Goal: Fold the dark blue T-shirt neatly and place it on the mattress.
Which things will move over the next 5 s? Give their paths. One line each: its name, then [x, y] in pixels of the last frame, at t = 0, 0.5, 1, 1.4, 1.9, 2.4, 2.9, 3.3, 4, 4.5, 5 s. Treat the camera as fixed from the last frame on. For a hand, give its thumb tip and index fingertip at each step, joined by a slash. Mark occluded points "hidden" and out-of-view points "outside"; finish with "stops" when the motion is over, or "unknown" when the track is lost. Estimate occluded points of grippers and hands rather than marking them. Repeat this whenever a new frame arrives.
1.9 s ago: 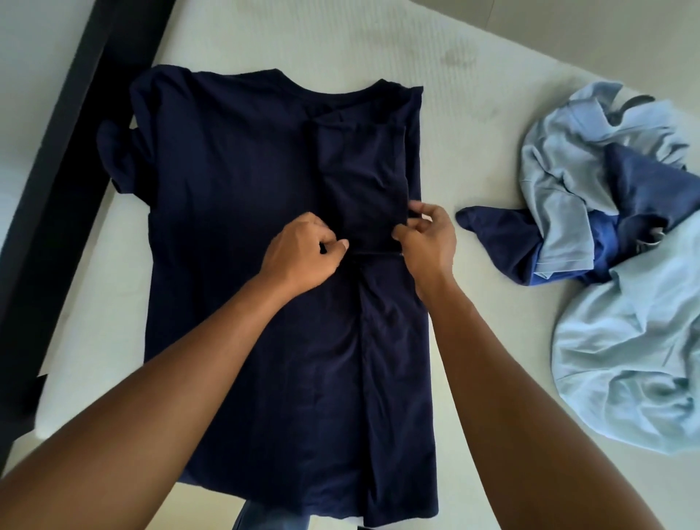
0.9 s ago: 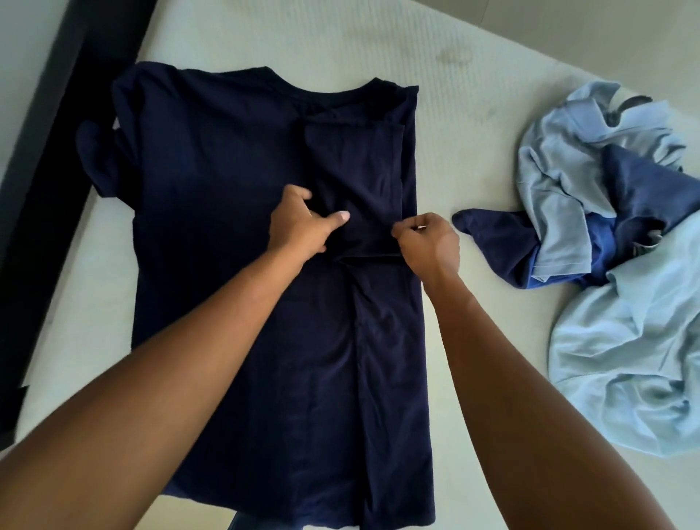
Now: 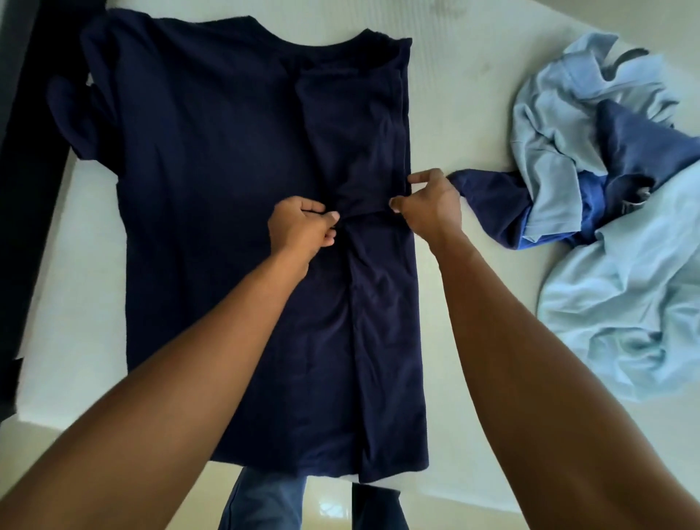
dark blue T-shirt: [268, 246] [272, 246] [281, 261] [279, 308] [270, 312] [264, 283] [218, 264] [241, 267] [276, 268] [248, 295] [285, 282]
left hand: [337, 215]/[322, 212] [368, 286]/[342, 278] [378, 464]/[359, 468] [355, 484]/[340, 495] [206, 383]/[201, 388] [103, 144]/[89, 148] outside [178, 139]/[180, 107] [157, 418]/[137, 430] [152, 476]/[135, 486] [233, 497]/[221, 496]
right hand: [393, 196]/[413, 179] [406, 274]/[425, 261] [409, 438]/[421, 445] [436, 466]/[445, 437] [330, 362]/[331, 346] [234, 246]/[244, 230] [250, 254]/[245, 245] [253, 174]/[243, 176] [199, 331]/[195, 334] [202, 208]/[206, 216] [235, 218]/[244, 235]

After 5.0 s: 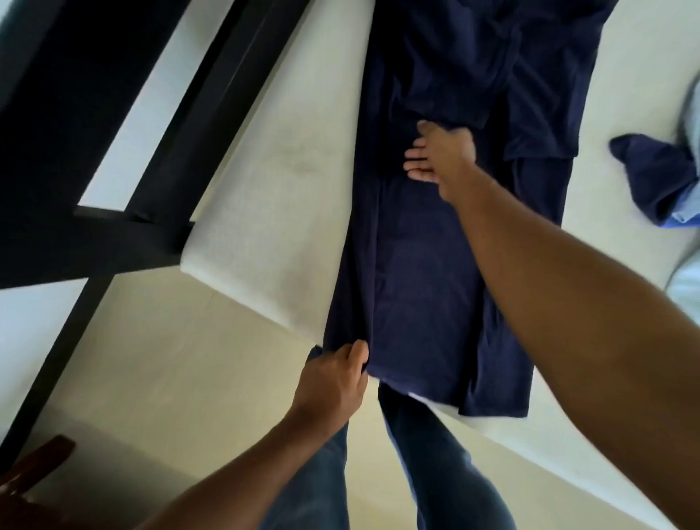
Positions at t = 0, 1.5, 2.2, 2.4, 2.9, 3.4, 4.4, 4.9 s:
dark blue T-shirt: [454, 191] [479, 184] [476, 187] [475, 190] [488, 196] [477, 183] [476, 174] [475, 176]
left hand: [360, 375]/[359, 366] [380, 358]/[358, 335] [359, 346]/[348, 348] [349, 350]/[339, 353] [399, 208]/[391, 208] [399, 89]/[409, 58] [408, 92]/[411, 61] outside/[437, 1]
right hand: [421, 124]/[415, 146] [410, 332]/[406, 322] [411, 377]/[423, 378] [416, 373]/[432, 379] [500, 196]/[501, 187] [526, 37]/[535, 56] [600, 48]/[590, 65] [596, 41]/[589, 63]

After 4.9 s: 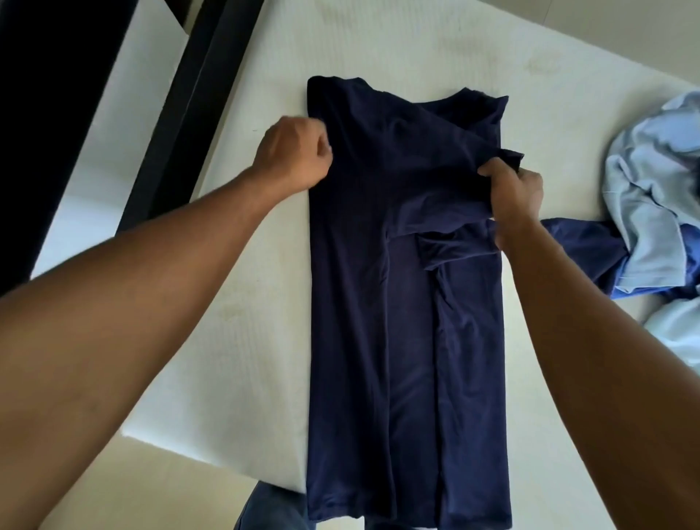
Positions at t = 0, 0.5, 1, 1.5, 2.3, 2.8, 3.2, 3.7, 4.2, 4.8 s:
left hand: [326, 146]/[325, 144] [363, 152]/[357, 102] [372, 192]/[380, 189] [344, 173]/[348, 195] [334, 225]/[339, 227] [353, 139]/[350, 132] [353, 131]/[346, 121] [312, 108]/[315, 114] [297, 107]/[283, 107] [353, 174]/[355, 163]
right hand: [486, 159]/[487, 176] [489, 166]/[487, 176] [468, 145]/[479, 158] [433, 191]/[434, 173] [426, 172]/[412, 151] [425, 122]/[416, 120] [418, 89]/[416, 93] [401, 228]/[406, 207] [405, 229]/[406, 220] [406, 227]/[410, 220]

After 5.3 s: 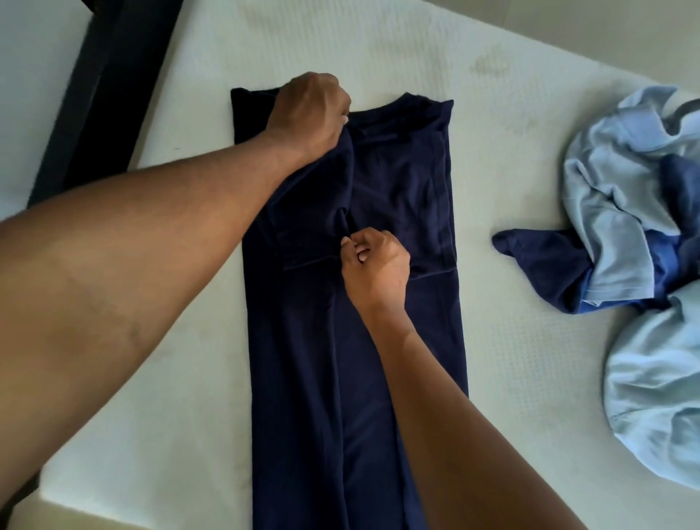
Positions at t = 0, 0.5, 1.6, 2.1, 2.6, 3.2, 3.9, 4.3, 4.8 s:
left hand: [343, 113]/[336, 113] [294, 84]/[294, 94] [222, 135]/[226, 133] [219, 175]/[226, 177] [266, 158]/[243, 144] [273, 174]/[262, 170] [281, 237]/[272, 230] [290, 263]/[281, 264] [267, 152]/[249, 128]
right hand: [347, 238]/[346, 248] [360, 248]/[366, 244] [295, 265]/[304, 264] [285, 273]/[294, 281] [353, 243]/[360, 251] [351, 243]/[349, 250] [324, 272]/[346, 247] [358, 269]/[358, 248] [348, 242]/[353, 245]

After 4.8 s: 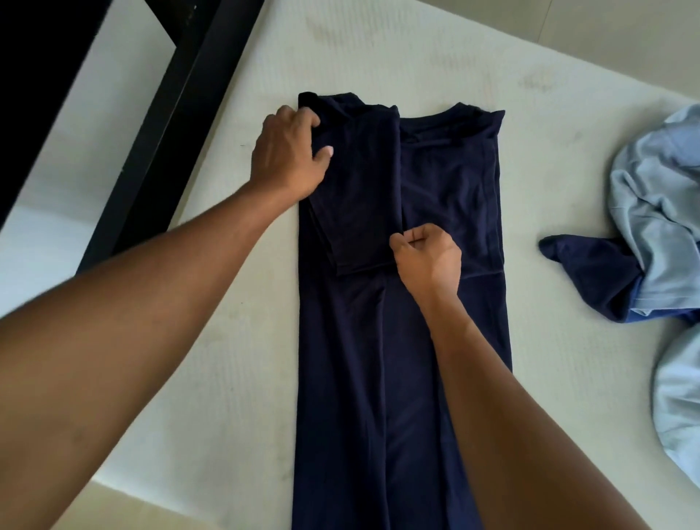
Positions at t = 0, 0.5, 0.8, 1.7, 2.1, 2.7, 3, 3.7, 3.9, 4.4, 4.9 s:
dark blue T-shirt: [401, 311] [398, 310] [400, 306] [401, 315] [407, 332] [405, 346] [407, 353] [436, 423] [439, 393] [405, 276] [409, 280]
left hand: [330, 150]/[314, 128] [315, 165]/[304, 139] [379, 110]/[365, 103] [386, 295]/[377, 251] [359, 404]/[362, 363] [320, 521]/[304, 518] outside outside outside [295, 328]/[285, 328] [306, 390]/[297, 403]
right hand: [401, 238]/[405, 241] [392, 234]/[395, 247] [405, 233]/[403, 248] [397, 260]/[404, 247] [398, 350]/[409, 337] outside/[388, 515] [482, 529]/[494, 506] outside [572, 528]/outside [536, 332]/[543, 328] [517, 403]/[517, 417]

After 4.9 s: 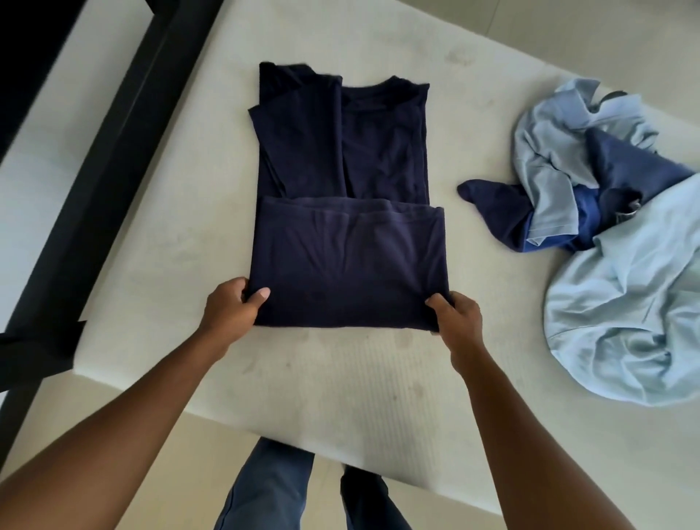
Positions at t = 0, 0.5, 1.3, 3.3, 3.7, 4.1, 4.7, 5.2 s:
dark blue T-shirt: [347, 208] [334, 224] [336, 174] [330, 231] [337, 231] [333, 228] [334, 222] [337, 234]
left hand: [262, 296]/[255, 307] [228, 265]/[242, 266] [319, 153]/[307, 114] [361, 280]/[370, 257] [263, 245]/[242, 229] [277, 165]/[274, 141] [275, 210]/[253, 218] [276, 221]/[277, 209]
right hand: [431, 307]/[432, 320] [451, 279]/[446, 280] [344, 154]/[359, 116] [445, 226]/[422, 236] [408, 245]/[423, 231] [407, 186]/[419, 176] [402, 223]/[422, 231] [409, 252]/[408, 243]

